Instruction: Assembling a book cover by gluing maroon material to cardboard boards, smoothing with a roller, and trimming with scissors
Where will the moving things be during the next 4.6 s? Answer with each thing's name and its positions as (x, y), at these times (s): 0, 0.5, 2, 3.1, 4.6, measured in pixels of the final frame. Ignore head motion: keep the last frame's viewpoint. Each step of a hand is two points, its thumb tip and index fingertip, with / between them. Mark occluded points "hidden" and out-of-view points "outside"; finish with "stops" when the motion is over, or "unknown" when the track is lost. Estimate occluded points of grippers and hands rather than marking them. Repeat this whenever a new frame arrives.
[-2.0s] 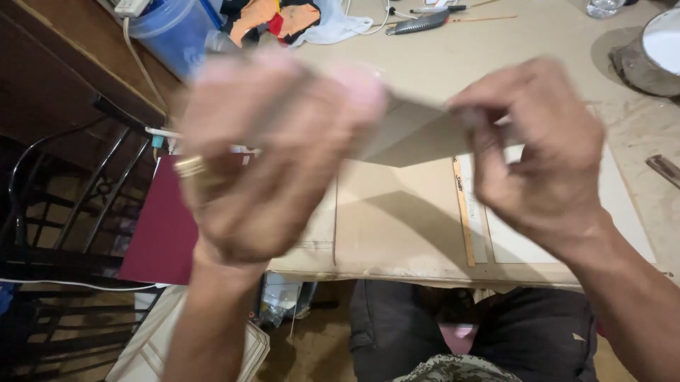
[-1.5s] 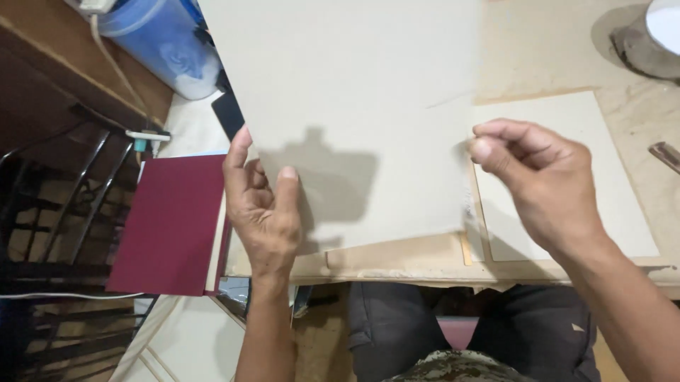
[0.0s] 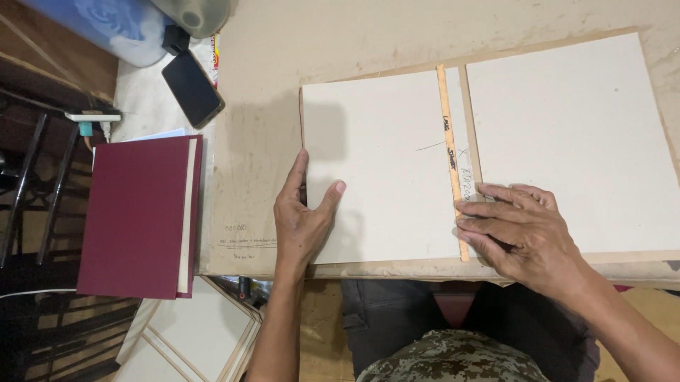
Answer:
pale cardboard board: (377, 168) (378, 167) (380, 175) stops
thin wooden spacer stick: (452, 162) (452, 161) (456, 170) (441, 149) outside
left hand: (340, 183)/(302, 153) (340, 184)/(302, 152) (341, 181)/(306, 152) (318, 266)/(314, 164) (442, 117)/(420, 74)
right hand: (462, 237)/(458, 227) (464, 240)/(460, 228) (439, 122)/(436, 98) (321, 130)/(317, 101) outside

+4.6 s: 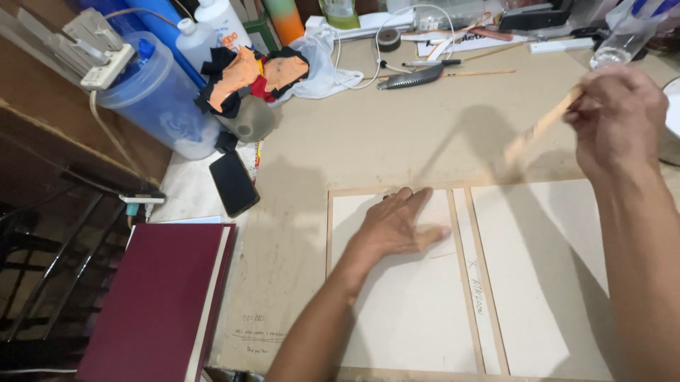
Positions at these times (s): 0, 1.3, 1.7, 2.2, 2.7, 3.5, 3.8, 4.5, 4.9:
pale cardboard board: (397, 276) (393, 283) (383, 331) (337, 352) hidden hidden hidden hidden hidden
maroon book cover sheet: (476, 276) (473, 280) (469, 323) (415, 357) (493, 366) (451, 277) (469, 300) (456, 299) (443, 274)
thin wooden spacer stick: (547, 119) (465, 123) stops
multicolored cloth wad: hidden hidden hidden outside outside outside outside (647, 332) (436, 246)
left hand: (449, 230)/(428, 190) (468, 361)/(462, 346) outside outside (193, 295)/(195, 255) (390, 268)/(382, 236) outside/(622, 370) (437, 341)/(435, 310) (396, 316)/(378, 275)
right hand: (586, 82)/(591, 80) (619, 336)/(624, 326) outside/(621, 377) outside outside outside outside (611, 348)/(601, 313) (427, 250)/(448, 252)

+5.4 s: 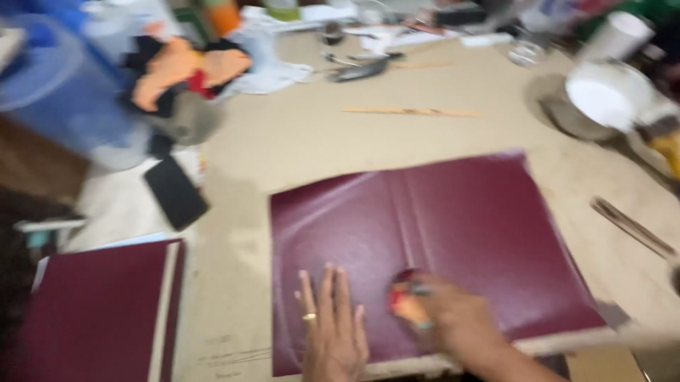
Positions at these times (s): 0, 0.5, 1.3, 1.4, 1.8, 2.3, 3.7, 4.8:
maroon book cover sheet: (412, 255) (422, 268) (409, 259) (407, 257) (409, 260) (418, 256) (421, 268) (397, 262)
multicolored cloth wad: (410, 300) (463, 314) (465, 224) (434, 268) (480, 270) (531, 142) (379, 277) (252, 254)
left hand: (363, 310)/(342, 272) (362, 313)/(348, 275) (441, 324)/(381, 268) (451, 340)/(379, 269) (451, 347)/(381, 270) (433, 319)/(387, 269) (312, 365)/(286, 337) (312, 369)/(279, 341)
right hand: (419, 313)/(423, 296) (454, 325)/(471, 309) (468, 211)/(476, 222) (430, 267)/(439, 264) (475, 263)/(485, 258) (517, 147)/(515, 144) (392, 289)/(393, 271) (264, 247)/(271, 243)

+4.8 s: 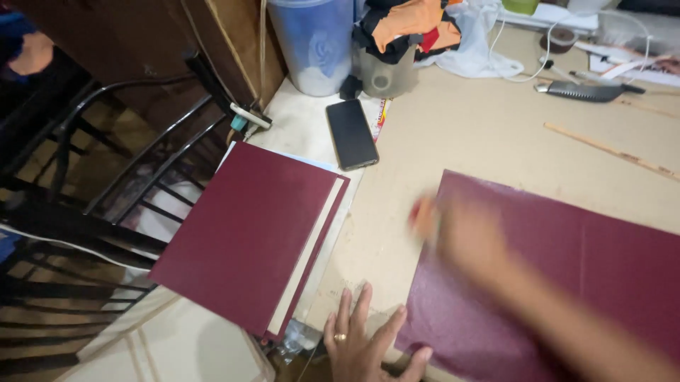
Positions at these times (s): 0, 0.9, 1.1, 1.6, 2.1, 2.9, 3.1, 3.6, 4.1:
maroon book cover sheet: (574, 302) outside outside (637, 339) (629, 329) (632, 329) (629, 328) (608, 314) (620, 321)
multicolored cloth wad: (427, 220) (420, 272) (498, 265) (511, 246) outside (468, 328) (459, 317) (466, 161) (453, 179)
left hand: (426, 355)/(406, 311) outside outside (429, 256)/(468, 241) (444, 262)/(469, 240) (444, 341)/(431, 276) (454, 371)/(410, 296) (451, 365)/(395, 287) (454, 367)/(396, 288)
right hand: (425, 218)/(426, 217) (411, 282)/(422, 283) (485, 278)/(475, 265) (496, 252)/(512, 259) outside (459, 343)/(466, 343) (452, 329)/(468, 328) (453, 167)/(468, 179) (449, 186)/(450, 181)

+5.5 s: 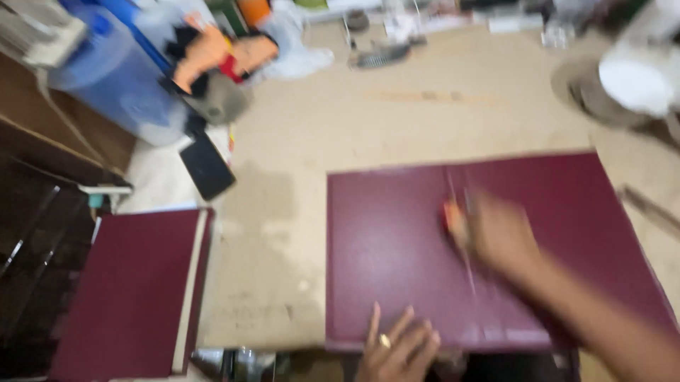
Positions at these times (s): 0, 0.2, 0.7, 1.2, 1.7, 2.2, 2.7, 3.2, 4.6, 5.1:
maroon book cover sheet: (467, 255) (469, 252) (474, 251) (419, 265) (428, 244) (433, 244) (431, 245) (429, 238) hidden hidden
multicolored cloth wad: (455, 220) (443, 160) outside (617, 365) (602, 301) (404, 165) (519, 138) (284, 164) (277, 162) (315, 338)
left hand: (429, 346)/(436, 340) (424, 353)/(434, 345) (392, 352)/(404, 341) (382, 369)/(386, 352) (462, 347)/(445, 306) (396, 304)/(376, 249) (411, 308)/(358, 246) (360, 268)/(363, 244) unknown
right hand: (447, 219)/(462, 215) (432, 175)/(449, 183) outside (596, 359)/outside (575, 310)/(584, 328) (394, 173)/(414, 172) (502, 142)/(518, 155) (277, 168)/(295, 165) (268, 167)/(291, 170) (314, 364)/(306, 358)

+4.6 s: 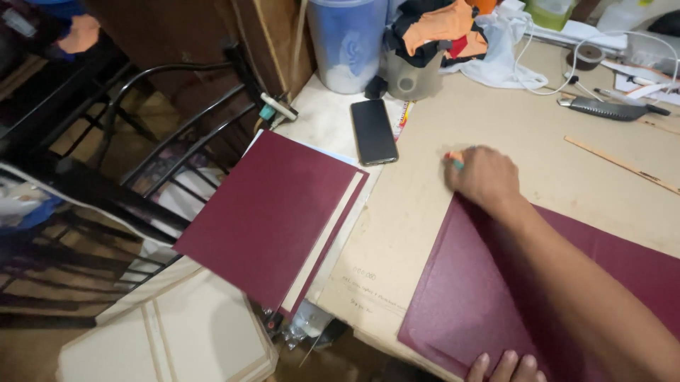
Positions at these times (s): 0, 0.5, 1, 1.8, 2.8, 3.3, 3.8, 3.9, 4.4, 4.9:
maroon book cover sheet: hidden hidden (604, 327) (570, 318) (580, 315) (560, 309) (569, 312) (577, 315) (573, 315) outside
multicolored cloth wad: (455, 159) (448, 364) (627, 364) (497, 253) outside outside outside outside outside outside
right hand: (450, 161)/(462, 174) outside/(442, 380) (586, 359)/outside (507, 272)/(498, 254) outside outside outside outside outside outside

